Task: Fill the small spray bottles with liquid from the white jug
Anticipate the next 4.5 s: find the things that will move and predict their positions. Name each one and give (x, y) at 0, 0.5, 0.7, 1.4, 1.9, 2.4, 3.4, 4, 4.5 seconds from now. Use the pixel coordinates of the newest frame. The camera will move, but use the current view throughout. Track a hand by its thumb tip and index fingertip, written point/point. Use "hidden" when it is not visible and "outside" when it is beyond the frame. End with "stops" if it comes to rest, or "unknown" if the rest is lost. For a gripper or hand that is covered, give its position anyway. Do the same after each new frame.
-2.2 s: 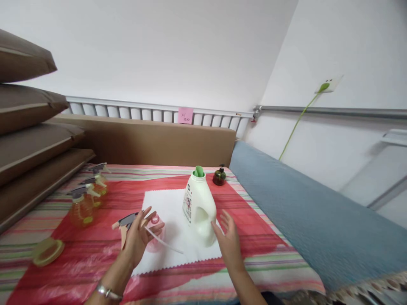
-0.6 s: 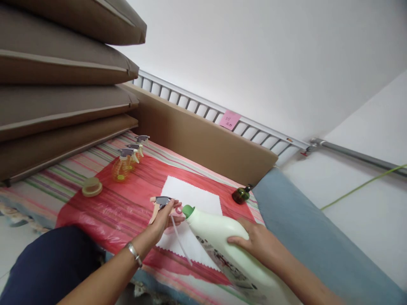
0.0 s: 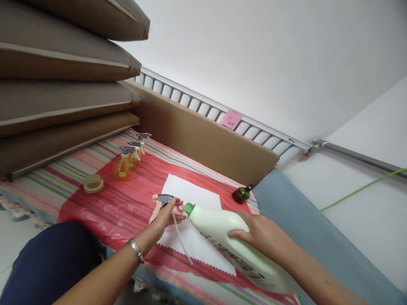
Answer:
white jug with green spout: (237, 246) (239, 243) (240, 243) (240, 239) stops
right hand: (231, 229)/(238, 225) (231, 228)/(238, 221) stops

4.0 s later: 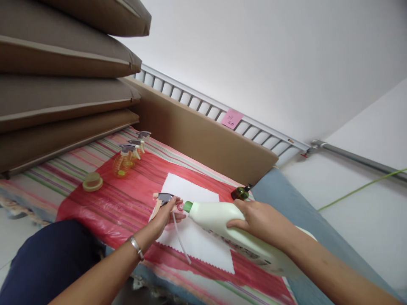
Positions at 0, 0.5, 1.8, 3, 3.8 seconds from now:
white jug with green spout: (239, 236) (239, 236) (229, 229) (225, 211) (225, 211)
grey spray head with peach trigger: (164, 198) (164, 198) (162, 195) (182, 160) (187, 192)
left hand: (176, 195)/(180, 198) (176, 196)/(180, 198) (175, 195)/(179, 197) (201, 164)/(200, 159) (197, 195)/(195, 190)
right hand: (229, 222)/(238, 216) (229, 222)/(239, 217) (240, 221)/(243, 224) (237, 229)/(242, 222) (235, 268)/(231, 256)

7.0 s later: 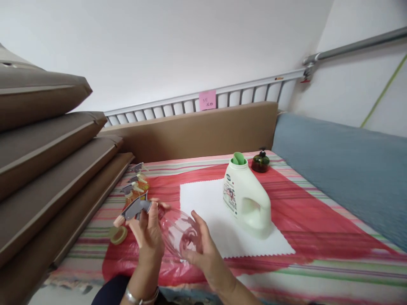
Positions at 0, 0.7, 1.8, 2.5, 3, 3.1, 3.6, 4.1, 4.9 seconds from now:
clear pink bottle: (179, 234) (193, 278) (206, 273) (196, 274) (191, 270) (197, 277) (193, 263) (193, 259) (191, 268)
grey spray head with peach trigger: hidden (112, 222) (135, 233) (126, 221) (134, 220) (136, 219) (145, 210) (149, 205) (150, 212)
right hand: (185, 247)/(193, 213) outside/(206, 234) (223, 257)/(195, 241) (215, 255)/(184, 289) (213, 245)/(175, 277) (215, 247)/(179, 278) (220, 263)/(186, 250) (217, 254)/(186, 247) (213, 244)/(177, 269)

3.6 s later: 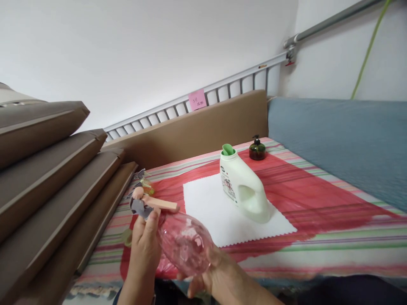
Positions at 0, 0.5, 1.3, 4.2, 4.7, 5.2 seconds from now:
clear pink bottle: (185, 242) (186, 240) (187, 249) (265, 155) stops
grey spray head with peach trigger: (142, 205) (144, 200) (146, 206) (265, 142) stops
right hand: (211, 241)/(184, 236) (210, 236)/(185, 235) (209, 230)/(179, 254) (266, 144)/(266, 142) unknown

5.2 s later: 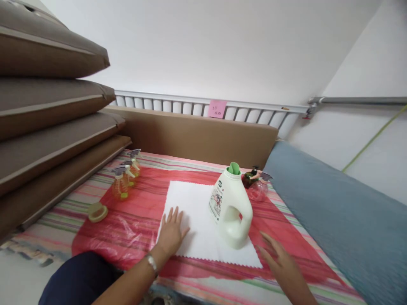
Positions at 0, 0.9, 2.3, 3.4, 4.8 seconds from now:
white jug with green spout: (230, 207) (239, 205) hidden (225, 203) (225, 203)
clear yellow bottle: (121, 188) (121, 188) (121, 188) (146, 183) (153, 203)
grey spray head with pale green trigger: (120, 171) (120, 171) (120, 171) (160, 158) (136, 177)
left hand: (187, 227)/(183, 212) (193, 206)/(188, 194) (111, 183)/(115, 183) (131, 180)/(138, 176) (137, 183)/(143, 181)
right hand: (260, 246)/(260, 235) (244, 212)/(247, 219) unknown

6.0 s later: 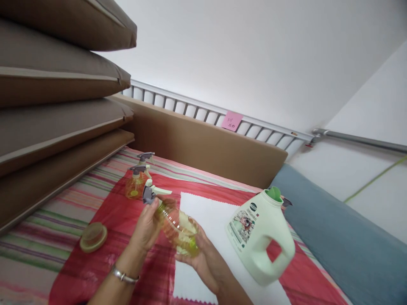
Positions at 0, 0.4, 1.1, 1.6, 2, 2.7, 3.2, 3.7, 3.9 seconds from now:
white jug with green spout: (261, 236) (261, 236) (261, 236) (261, 236) (261, 236) (261, 236) (272, 241) (285, 249) (289, 270)
clear yellow bottle: (179, 230) (182, 249) (202, 224) (200, 232) stops
grey spray head with pale green trigger: (151, 193) (143, 191) (179, 209) (186, 213) (182, 210) (168, 201) stops
left hand: (159, 198)/(163, 199) (148, 196)/(154, 198) (182, 212)/(193, 212) (191, 219)/(201, 219) (187, 213)/(195, 214) (173, 204)/(183, 206) (173, 206)/(183, 206) (171, 204)/(183, 203) (174, 205)/(186, 206)
right hand: (194, 237)/(189, 220) (189, 283)/(188, 235) (198, 241)/(209, 221) (193, 244)/(202, 224) (192, 244)/(204, 222) (288, 274)/(289, 265) unknown

